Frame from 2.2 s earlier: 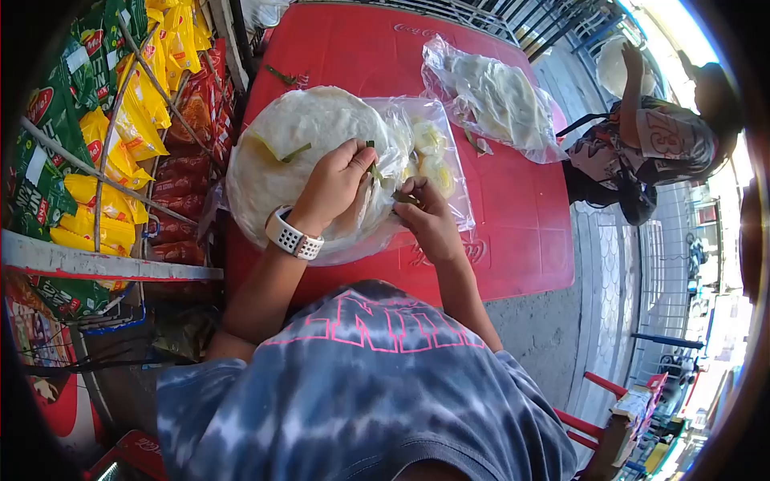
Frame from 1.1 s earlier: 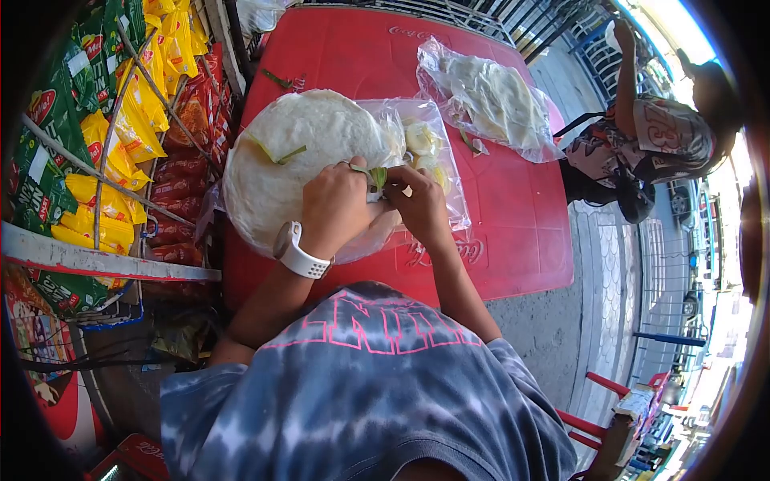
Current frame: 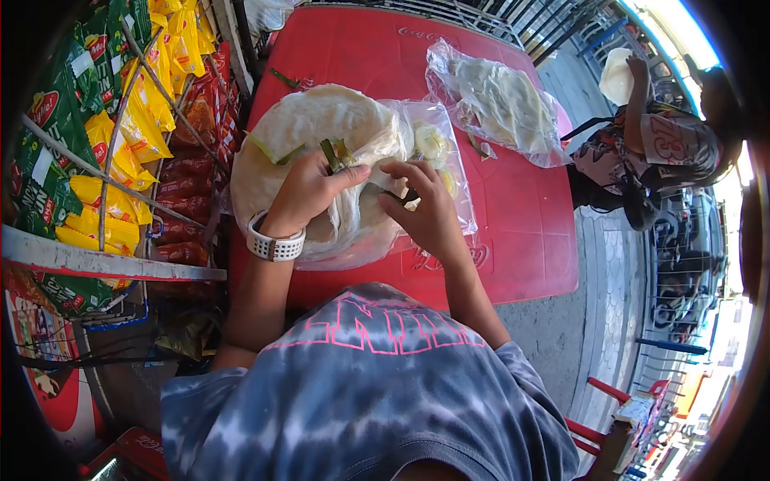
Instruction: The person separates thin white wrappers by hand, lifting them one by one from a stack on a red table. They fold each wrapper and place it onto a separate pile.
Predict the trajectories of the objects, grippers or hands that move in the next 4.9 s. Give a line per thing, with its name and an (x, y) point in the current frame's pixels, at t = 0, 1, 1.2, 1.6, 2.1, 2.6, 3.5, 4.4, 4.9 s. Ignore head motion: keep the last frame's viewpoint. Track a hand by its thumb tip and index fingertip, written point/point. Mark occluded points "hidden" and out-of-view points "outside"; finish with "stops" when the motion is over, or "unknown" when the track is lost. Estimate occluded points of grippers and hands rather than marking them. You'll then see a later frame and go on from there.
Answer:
thick stack of round white wrappers: (313, 165) (309, 165) (306, 165) (311, 166) (320, 159) (304, 153) (301, 165) (307, 164) (284, 168)
thin stack of wrappers with a green leaf tab: hidden hidden hidden hidden hidden (358, 179) (358, 179) (365, 198) (344, 197)
left hand: (363, 171)/(366, 167) (372, 180)/(357, 180) (375, 183)/(364, 159) (377, 166)/(380, 147) (369, 135)/(356, 133) (329, 123)/(328, 121) (303, 141)/(317, 119) (311, 145)/(331, 122) (266, 142)/(299, 121)
right hand: (387, 198)/(388, 173) (386, 183)/(389, 173) (390, 185)/(391, 175) (397, 174)/(397, 159) (401, 158)/(421, 136) (353, 150)/(371, 105) (367, 155)/(379, 104) (363, 141)/(359, 122) (359, 85)/(350, 73)

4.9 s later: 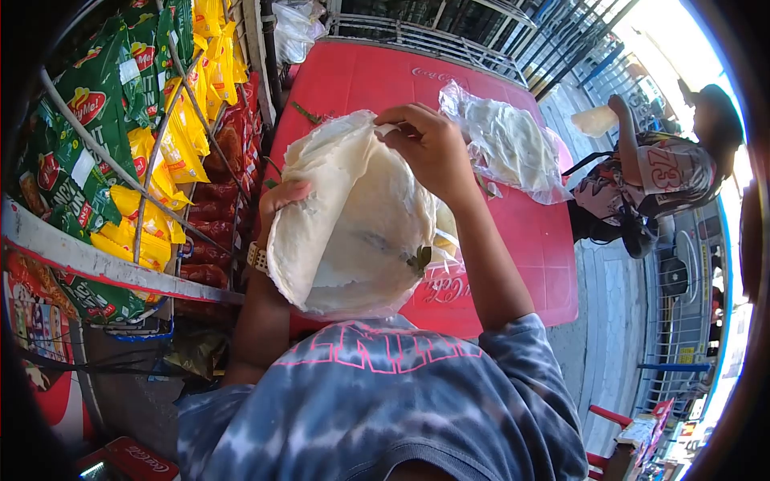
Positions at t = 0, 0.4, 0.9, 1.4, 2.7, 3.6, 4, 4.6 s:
thick stack of round white wrappers: (319, 204) (316, 201) (340, 203) (416, 196) (309, 235) (308, 226) (328, 224) (330, 233)
thin stack of wrappers with a green leaf tab: (375, 234) (376, 235) (380, 250) hidden (355, 208) (363, 170) (473, 145) (604, 204)
left hand: (304, 178)/(332, 161) (294, 181)/(328, 159) (345, 251)/(349, 204) (417, 350)/(386, 166) (282, 201)/(243, 163) (276, 179)/(269, 169) (265, 194)/(266, 189) (274, 193)/(278, 191)
right hand: (390, 133)/(383, 121) (385, 173)/(391, 142) (374, 172)/(379, 154) (435, 104)/(438, 62) (365, 158)/(362, 146) (418, 122)/(412, 108) (560, 126)/(555, 118) (647, 244)/(647, 233)

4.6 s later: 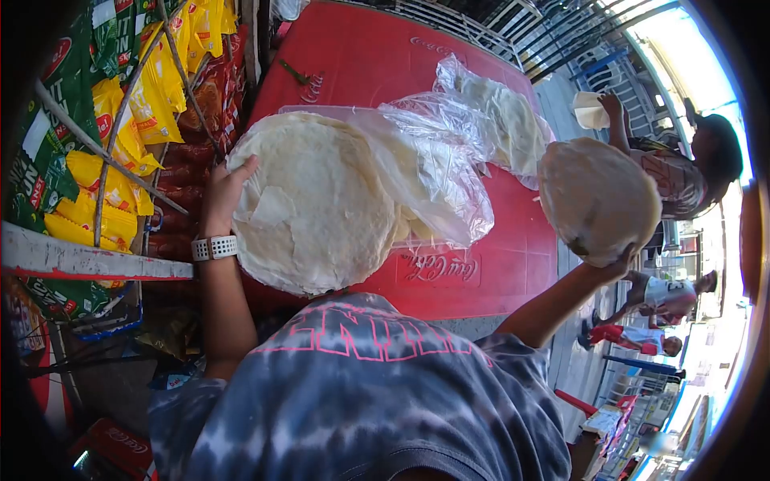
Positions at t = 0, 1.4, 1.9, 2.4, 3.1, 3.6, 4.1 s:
thick stack of round white wrappers: (313, 202) (305, 202) (316, 200) (314, 202) (385, 157) (376, 168) (373, 171)
thin stack of wrappers with a green leaf tab: (598, 201) (434, 186) (574, 165) (521, 227) stops
clear plastic sheet: (433, 168) (423, 107) (479, 149) (490, 217) stops
left hand: (255, 156)/(258, 154) (252, 156)/(254, 152) (253, 159)/(256, 157) (252, 157)/(252, 157) (310, 132)/(308, 121) (322, 189)/(315, 159) (326, 178)/(311, 150)
right hand: (636, 247)/(636, 236) (484, 196)/(477, 191) (607, 213)/(599, 207) (530, 268)/(541, 271) (473, 141)/(476, 123) (349, 210)/(346, 178) (348, 163)/(357, 142)

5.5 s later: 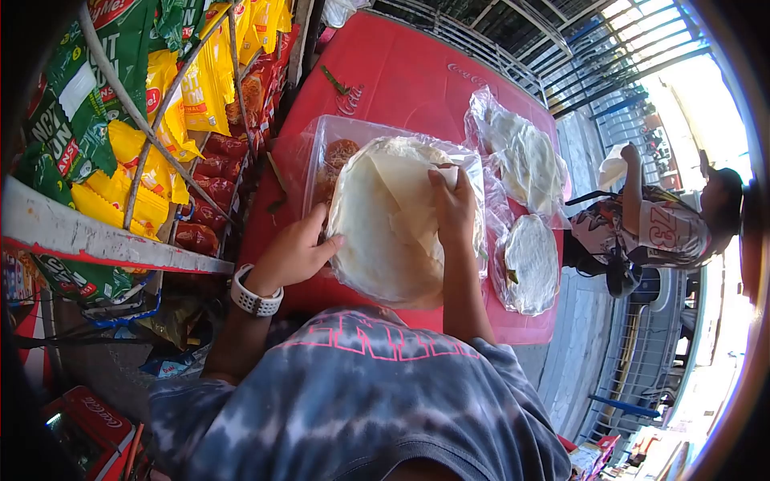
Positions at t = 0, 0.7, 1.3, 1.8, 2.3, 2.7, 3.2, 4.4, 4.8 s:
thick stack of round white wrappers: (397, 222) (402, 226) (398, 228) (405, 222) (407, 223) (410, 224) (409, 218) (412, 228) (404, 226)
thin white wrapper: (415, 198) (402, 217) (401, 218) (460, 208) (515, 246) (570, 227) (559, 144) (525, 174) (525, 174)
left hand: (343, 240)/(331, 219) (362, 178)/(360, 152) (359, 180)/(358, 157) (351, 179)/(352, 159) (350, 178)/(351, 161) (351, 180)/(350, 162) (350, 178)/(347, 161) (353, 202)/(350, 154) (349, 209)/(348, 154)
right hand: (430, 173)/(435, 171) (384, 183)/(405, 139) (393, 170)/(408, 162) (500, 187)/(499, 201) (587, 235)/(577, 240) (605, 203)/(603, 191) (576, 167)/(580, 160) (369, 198)/(360, 199) (361, 208)/(355, 206)

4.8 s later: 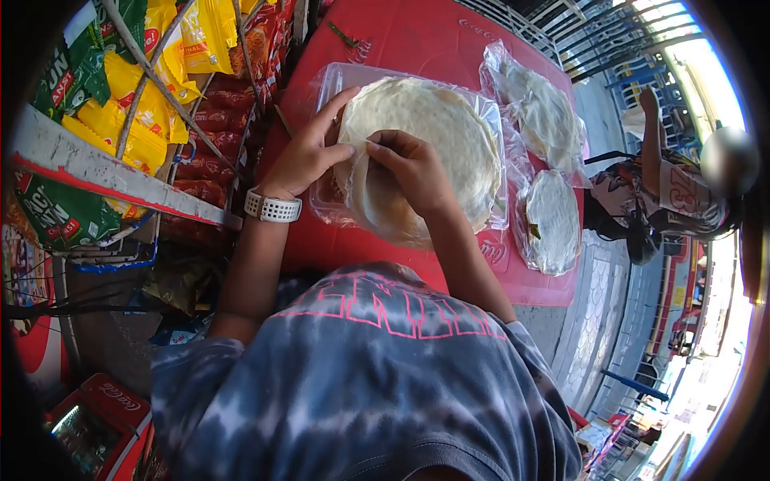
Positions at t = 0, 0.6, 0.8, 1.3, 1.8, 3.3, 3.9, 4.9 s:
thick stack of round white wrappers: (421, 159) (419, 151) (423, 150) (414, 151) stops
thin white wrapper: (416, 159) (417, 155) (419, 153) (422, 141) (500, 154) (470, 162) (456, 165) (455, 157)
left hand: (361, 145)/(359, 92) (358, 142)/(355, 87) (363, 139)/(354, 84) (359, 131)/(355, 78) (357, 129)/(358, 86) (466, 95)/(472, 82) (458, 108)/(463, 96) (422, 72)/(425, 75)
right hand: (374, 145)/(367, 145) (385, 131)/(374, 133) (359, 138)/(370, 131) (458, 126)/(460, 129) (567, 146)/(564, 146) (498, 121)/(491, 108) (477, 118)/(472, 118) (485, 119)/(475, 106)

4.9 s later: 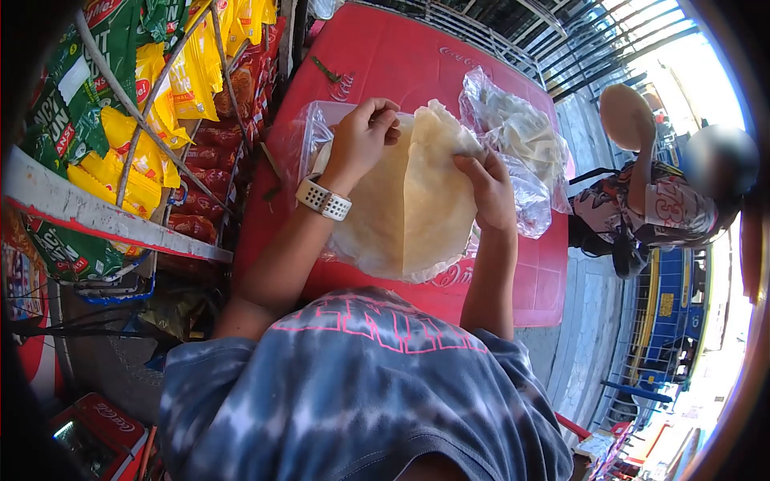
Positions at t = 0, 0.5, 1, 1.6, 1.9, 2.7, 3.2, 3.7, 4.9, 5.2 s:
thin white wrapper: (433, 192) (434, 193) (436, 191) (475, 200) (469, 199) (505, 171) (403, 141) (399, 136) (399, 132) (391, 135)
left hand: (398, 113)/(401, 114) (421, 143)/(417, 126) (387, 116)/(386, 108) (347, 126)/(348, 123) (416, 167)/(420, 136) (373, 125)/(397, 127) (373, 106)/(393, 107) (363, 88)/(384, 92) (356, 116)/(375, 109) (378, 149)/(376, 135)
right hand: (457, 158)/(449, 144) (461, 158)/(450, 138) (471, 166)/(463, 147) (524, 188)/(522, 170) (518, 176)/(511, 171) (483, 144)/(479, 127) (408, 170)/(419, 139) (392, 140)/(398, 121) (386, 147)/(380, 146) (402, 140)/(392, 140)

